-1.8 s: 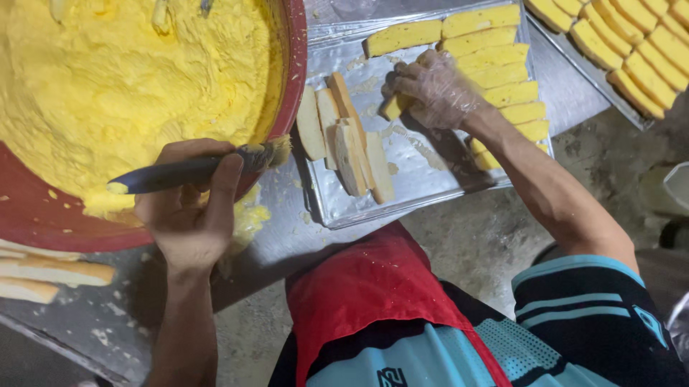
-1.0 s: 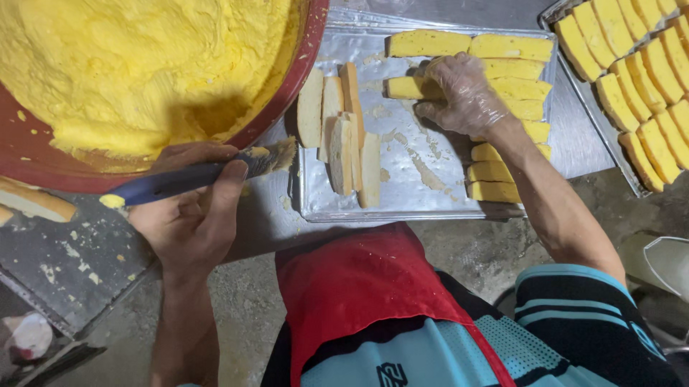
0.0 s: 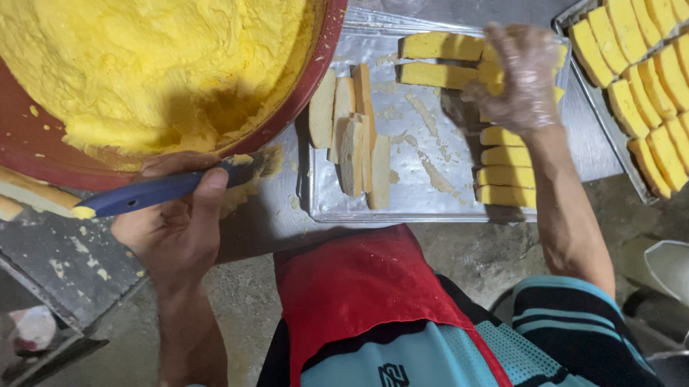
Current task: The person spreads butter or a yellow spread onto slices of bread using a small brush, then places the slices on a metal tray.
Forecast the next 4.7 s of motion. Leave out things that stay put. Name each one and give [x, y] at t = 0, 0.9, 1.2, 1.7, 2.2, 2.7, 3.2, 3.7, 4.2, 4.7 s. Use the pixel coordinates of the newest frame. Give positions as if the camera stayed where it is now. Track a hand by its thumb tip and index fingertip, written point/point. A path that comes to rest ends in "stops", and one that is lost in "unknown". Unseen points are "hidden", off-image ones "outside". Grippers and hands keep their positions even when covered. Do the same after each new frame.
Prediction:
blue-handled pastry brush: [178, 187] [186, 189] [183, 192] [165, 197] [176, 178] [150, 176] [108, 189] [110, 180] [74, 158] [224, 136]
bread slice: [354, 154] [354, 154] [354, 154] [378, 138] [385, 149] [385, 149] [382, 137] [432, 125] [472, 122] [452, 140]
left hand: [217, 170]/[204, 158] [222, 179]/[203, 161] [220, 182]/[203, 167] [202, 181]/[193, 175] [210, 173]/[201, 163] [189, 165]/[181, 158] [145, 174]/[131, 163] [144, 167]/[134, 160] [126, 144]/[115, 139] [240, 153]/[236, 144]
right hand: [475, 83]/[486, 31] [413, 84]/[435, 23] [417, 79]/[439, 18] [363, 167]/[404, 106] [447, 88]/[465, 15] [443, 88]/[441, 15] [374, 174]/[388, 154] [436, 148]/[420, 130] [480, 120]/[473, 103] [509, 129]/[478, 116]

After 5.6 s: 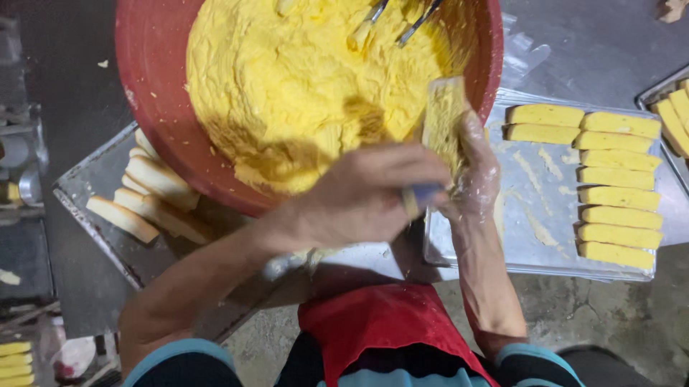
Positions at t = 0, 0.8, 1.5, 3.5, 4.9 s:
blue-handled pastry brush: [424, 193] [415, 103] [330, 99] [372, 94] [485, 98]
bread slice: [445, 129] [458, 138] [491, 135] [461, 149] [518, 168]
left hand: [441, 166]/[446, 154] [451, 121]/[451, 98] [353, 117]/[350, 106] [349, 87]/[344, 86] [494, 151]/[497, 149]
right hand: [473, 117]/[451, 94] [484, 117]/[456, 99] [545, 124]/[498, 115] [540, 141]/[480, 124] [526, 130]/[489, 123]

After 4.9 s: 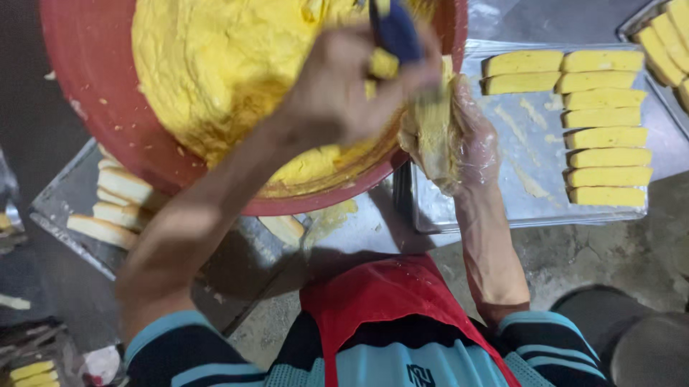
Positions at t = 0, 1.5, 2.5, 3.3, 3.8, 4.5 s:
blue-handled pastry brush: [407, 52] [326, 40] [391, 113] [341, 174] [283, 185] [269, 189]
bread slice: [435, 124] [424, 121] [446, 131] [515, 120] [494, 110] [483, 109]
left hand: [427, 109]/[430, 106] [325, 36]/[329, 22] [406, 129]/[411, 118] [382, 186]/[378, 167] [314, 184]/[306, 168] [301, 177]/[294, 170]
right hand: [469, 80]/[430, 78] [459, 86]/[415, 82] [473, 121]/[451, 87] [559, 115]/[531, 89] [489, 138]/[491, 84] [489, 132]/[518, 76]

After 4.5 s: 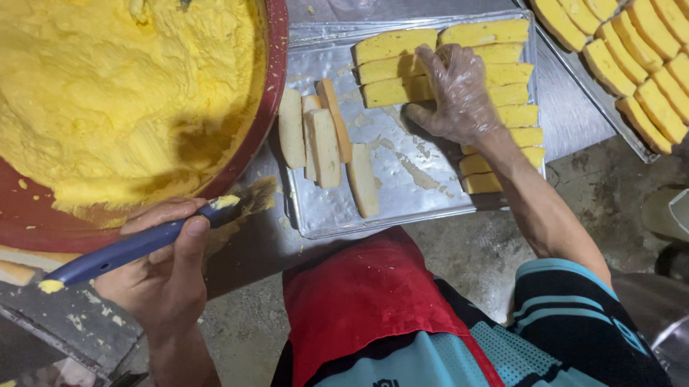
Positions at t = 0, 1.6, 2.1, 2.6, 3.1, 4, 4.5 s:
blue-handled pastry brush: [159, 236] [193, 165] [69, 174] [137, 31] [95, 37] [100, 186] [187, 174]
bread slice: [363, 180] [418, 169] [246, 175] [228, 156] [251, 149] [246, 142] [355, 138]
left hand: [198, 214]/[187, 209] [211, 182]/[208, 178] [95, 176]/[101, 159] [216, 93]/[215, 87] [153, 59]/[144, 44] [163, 205]/[154, 194] [203, 191]/[201, 191]
right hand: [414, 112]/[425, 52] [470, 130]/[466, 111] [347, 118]/[314, 110] [312, 92]/[285, 75] [332, 88]/[296, 81] [338, 73]/[294, 58] [433, 94]/[402, 74]

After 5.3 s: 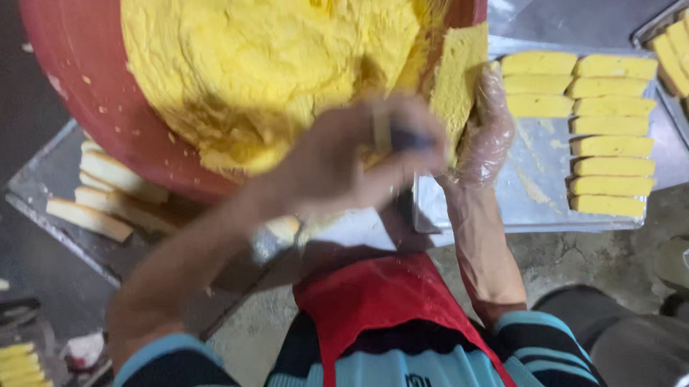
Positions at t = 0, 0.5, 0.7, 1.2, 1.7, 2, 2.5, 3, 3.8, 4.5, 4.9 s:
blue-handled pastry brush: [409, 140] [393, 68] [376, 30] [299, 109] [283, 113] [417, 112] [464, 201] [440, 225] [454, 82] [373, 36] [309, 133]
bread slice: [456, 91] [434, 117] [428, 124] [490, 140] [503, 126] [464, 137] [479, 98] [471, 105] [468, 118] [458, 143] [520, 152]
left hand: [425, 163]/[436, 148] [417, 107]/[414, 90] [386, 25]/[385, 22] [309, 124]/[305, 121] [286, 106]/[293, 101] [441, 126]/[440, 101] [478, 164]/[497, 161] [459, 198]/[468, 184] [476, 117]/[478, 105] [366, 22]/[374, 22] [321, 149]/[306, 149]
right hand: [495, 71]/[462, 55] [482, 94]/[447, 79] [461, 104]/[424, 95] [533, 131]/[473, 119] [547, 117]/[511, 89] [506, 103]/[473, 80] [517, 78]/[480, 52] [520, 71]/[488, 48] [521, 91]/[478, 71] [491, 111]/[469, 99] [545, 135]/[532, 115]

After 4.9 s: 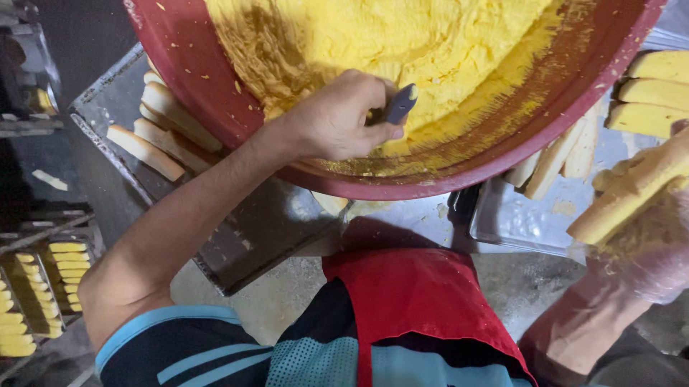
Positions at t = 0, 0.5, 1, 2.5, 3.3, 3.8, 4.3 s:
blue-handled pastry brush: [396, 108] [504, 88] [603, 145] [392, 72] [671, 192] [535, 185] [462, 166]
bread slice: [635, 188] [575, 167] [600, 159] [634, 207] [622, 179] [645, 171] [603, 154]
left hand: [405, 129]/[388, 125] [549, 126]/[551, 95] [642, 158]/[673, 143] [411, 80]/[412, 76] outside [559, 204]/[577, 186] [490, 175]/[498, 157]
right hand: [682, 178]/[668, 148] [625, 172]/[592, 120] [648, 160]/[632, 108] [667, 207]/[652, 170] [677, 176]/[646, 136] [612, 186]/[651, 140] [598, 168]/[666, 114]

